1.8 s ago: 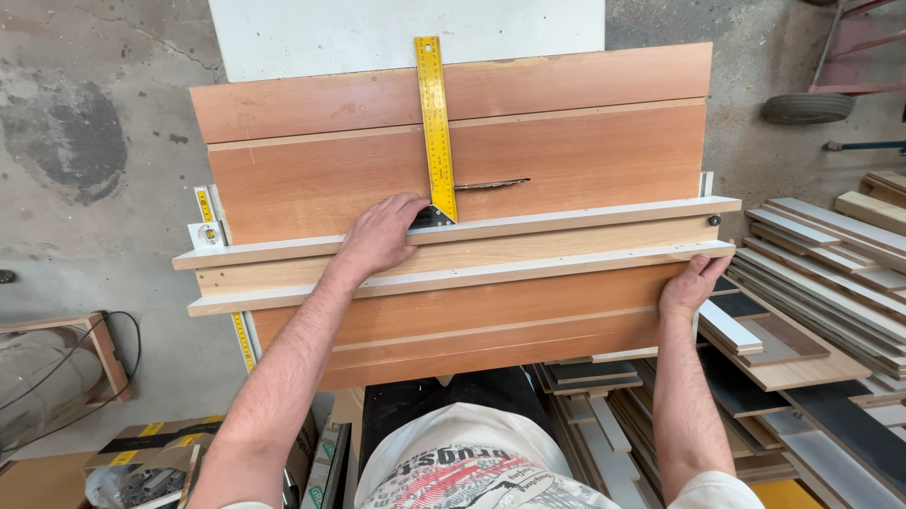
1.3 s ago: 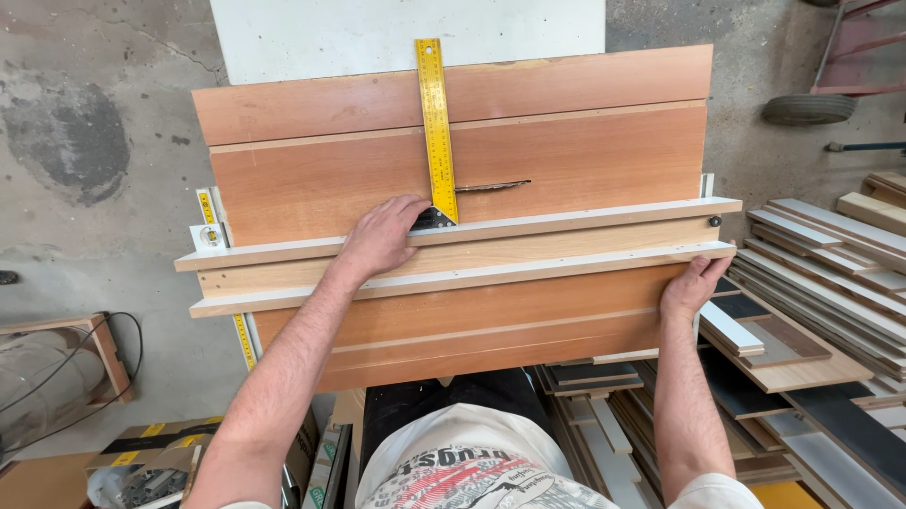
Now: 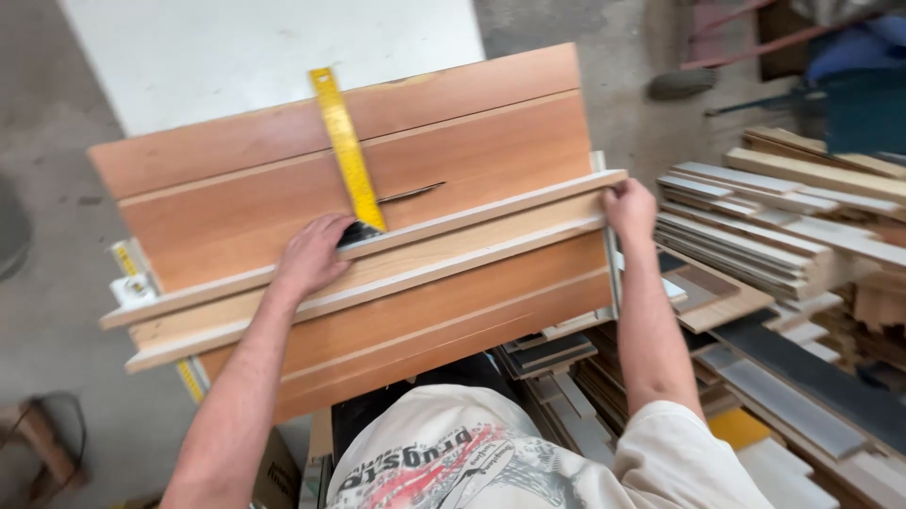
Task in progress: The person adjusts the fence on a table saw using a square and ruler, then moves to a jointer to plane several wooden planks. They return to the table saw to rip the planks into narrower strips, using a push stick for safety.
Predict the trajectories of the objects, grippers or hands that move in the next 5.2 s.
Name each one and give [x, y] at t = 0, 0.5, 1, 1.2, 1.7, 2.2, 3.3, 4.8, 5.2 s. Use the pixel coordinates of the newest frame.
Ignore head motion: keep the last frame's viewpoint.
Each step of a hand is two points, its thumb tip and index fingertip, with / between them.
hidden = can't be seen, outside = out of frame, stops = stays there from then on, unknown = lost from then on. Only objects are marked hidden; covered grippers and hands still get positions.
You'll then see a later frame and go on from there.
yellow try square: [350, 161] [354, 161] [354, 161] [354, 161] [351, 165] [279, 240] [285, 335] [317, 379] outside
left hand: [349, 263]/[354, 219] [343, 263]/[353, 218] [343, 262]/[354, 218] [343, 262]/[354, 218] [357, 265]/[351, 220] [375, 263]/[341, 262] [351, 335]/[344, 337] outside outside
right hand: [608, 189]/[617, 191] [618, 187]/[618, 203] [614, 189]/[623, 194] [614, 187]/[628, 190] [615, 185]/[621, 195] [616, 183]/[621, 192] [602, 187]/[631, 185] [237, 441]/[252, 432] outside

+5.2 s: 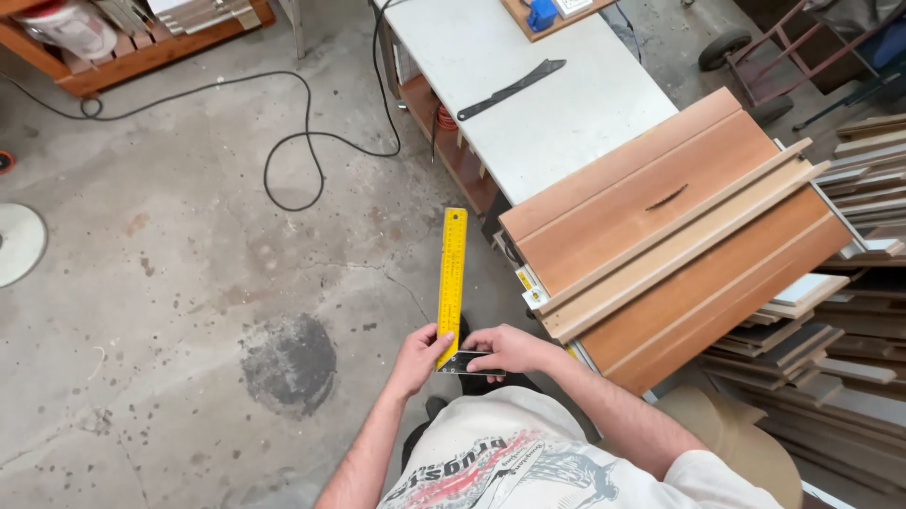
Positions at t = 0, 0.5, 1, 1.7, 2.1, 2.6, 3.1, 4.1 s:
yellow try square: [450, 297] [417, 127] [453, 36] [446, 16] stops
left hand: [451, 335]/[454, 337] [388, 155]/[384, 158] [280, 91]/[289, 98] outside outside outside outside outside
right hand: [470, 371]/[465, 361] [421, 167]/[422, 148] [442, 65]/[446, 53] outside outside outside outside outside

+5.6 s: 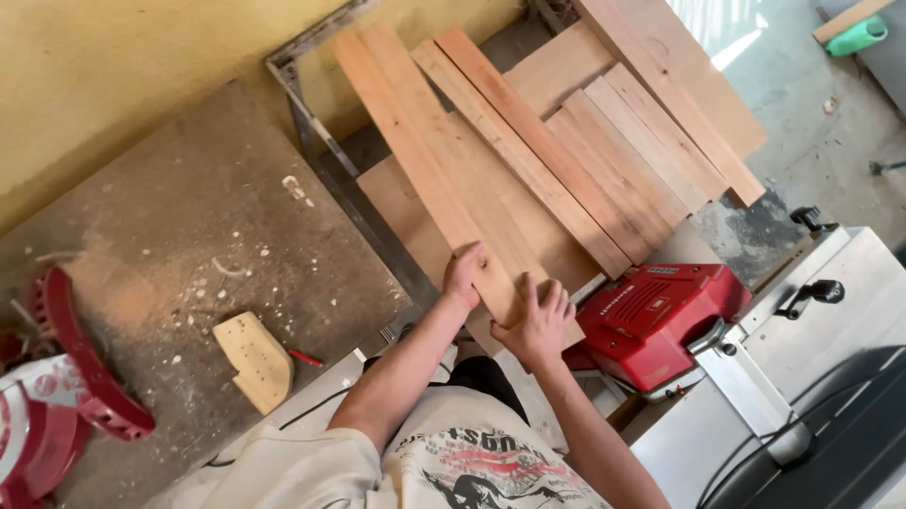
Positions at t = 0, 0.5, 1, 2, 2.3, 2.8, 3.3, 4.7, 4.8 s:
pair of long pale planks: [446, 184] [288, 224] [226, 253] [378, 166] [378, 166] [378, 166] [378, 166] hidden hidden
pair of long planks, one reddish and one pale: [531, 156] [531, 156] [531, 156] [534, 136] [525, 138] [511, 132] [500, 170] [277, 199] [270, 198]
left hand: [484, 243]/[477, 242] [369, 248]/[362, 246] [311, 268]/[310, 295] [454, 237]/[445, 230] [492, 227]/[485, 219] [511, 230]/[498, 229] [510, 183]/[515, 194] [295, 253]/[289, 282] [289, 248]/[267, 264]
right hand: [493, 328]/[530, 273] [401, 356]/[435, 286] [332, 358]/[373, 287] [558, 217]/[616, 197] [559, 223]/[605, 198] [534, 236]/[573, 184] [496, 258]/[543, 221] [308, 343]/[351, 266] [313, 348]/[351, 274]

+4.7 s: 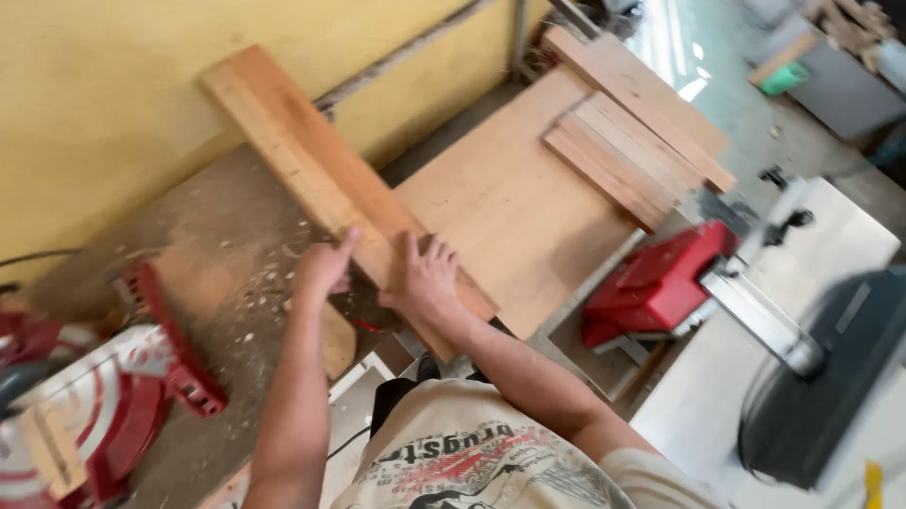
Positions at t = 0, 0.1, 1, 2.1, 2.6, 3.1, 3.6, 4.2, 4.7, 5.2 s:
pair of long planks, one reddish and one pale: [340, 195] [336, 194] [347, 184] [324, 165] [357, 208] stops
long plank with a knot: [640, 109] [640, 109] [640, 109] [607, 74] [387, 174] [313, 190] [331, 235] [343, 265] [327, 237] [326, 221]
short reddish plank: [604, 180] [604, 180] [604, 180] [604, 180] [604, 180] [604, 180] [604, 180] [569, 171] [540, 202] [486, 264]
short pinkish plank: [619, 165] [619, 165] [619, 165] [619, 165] [619, 165] [619, 165] [619, 165] [587, 158] [560, 186] [503, 247]
left hand: [360, 230]/[349, 265] [354, 228]/[331, 250] [410, 222]/[401, 228] [423, 208]/[414, 209] [356, 181]/[328, 176] [312, 204]/[288, 191] [367, 190]/[317, 170] [361, 184]/[322, 162] [364, 182]/[325, 161] [374, 178]/[328, 157]
right hand: [376, 303]/[410, 235] [380, 309]/[410, 242] [655, 155]/[661, 153] [619, 96]/[647, 89] [411, 221]/[445, 207] [341, 261]/[375, 236] [538, 191]/[568, 167] [584, 211]/[612, 177] [539, 234]/[572, 198] [501, 297]/[521, 257]

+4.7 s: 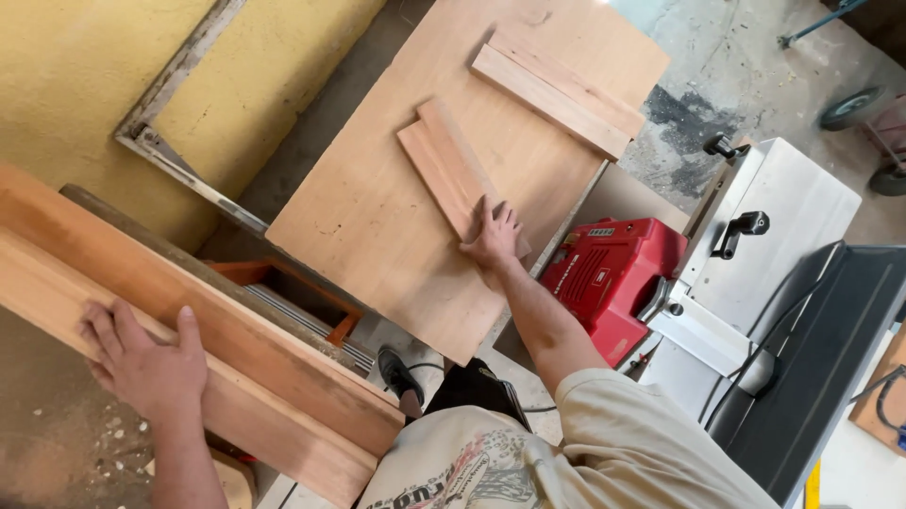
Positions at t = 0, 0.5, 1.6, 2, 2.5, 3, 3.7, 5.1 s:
long plank with a knot: [177, 368] [167, 350] [110, 331] [187, 371] [292, 406] stops
pair of short pale planks: [558, 93] [558, 93] [521, 101] [524, 81] [668, 286] [794, 465] hidden [707, 454]
short reddish plank: [450, 202] [402, 297] [403, 309] [403, 309] [403, 309] [403, 309] [403, 309] outside
short pinkish plank: [470, 177] [418, 271] [411, 279] [411, 279] [411, 279] [411, 279] [411, 279] [618, 454]
right hand: [456, 247]/[485, 192] [427, 335]/[439, 282] [518, 145]/[541, 89] [509, 135]/[542, 76] unknown

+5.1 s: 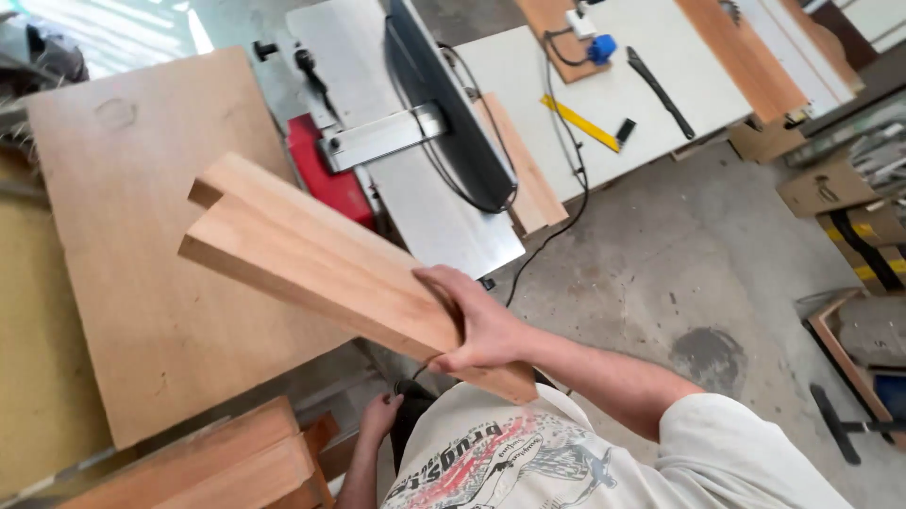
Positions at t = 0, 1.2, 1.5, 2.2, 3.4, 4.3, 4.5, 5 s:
short reddish plank: [354, 300] [526, 155] [527, 160] [528, 156] [834, 6] [853, 13] [824, 27] [825, 72]
short pinkish plank: [333, 233] [526, 144] [527, 152] [527, 152] [527, 152] [527, 152] [527, 152] hidden
left hand: [403, 393]/[390, 394] [529, 339]/[508, 342] [561, 263]/[540, 259] [564, 207]/[527, 198] [814, 33]/[792, 40] [902, 11]/[855, 12] [870, 21]/[827, 25] [813, 87]/[775, 84]
right hand: [434, 366]/[415, 273] [515, 178]/[545, 147] [592, 209]/[600, 196] [726, 259]/[719, 264] [838, 29]/[837, 9] [877, 43]/[871, 62] [862, 54]/[828, 67] [880, 126]/[859, 89]

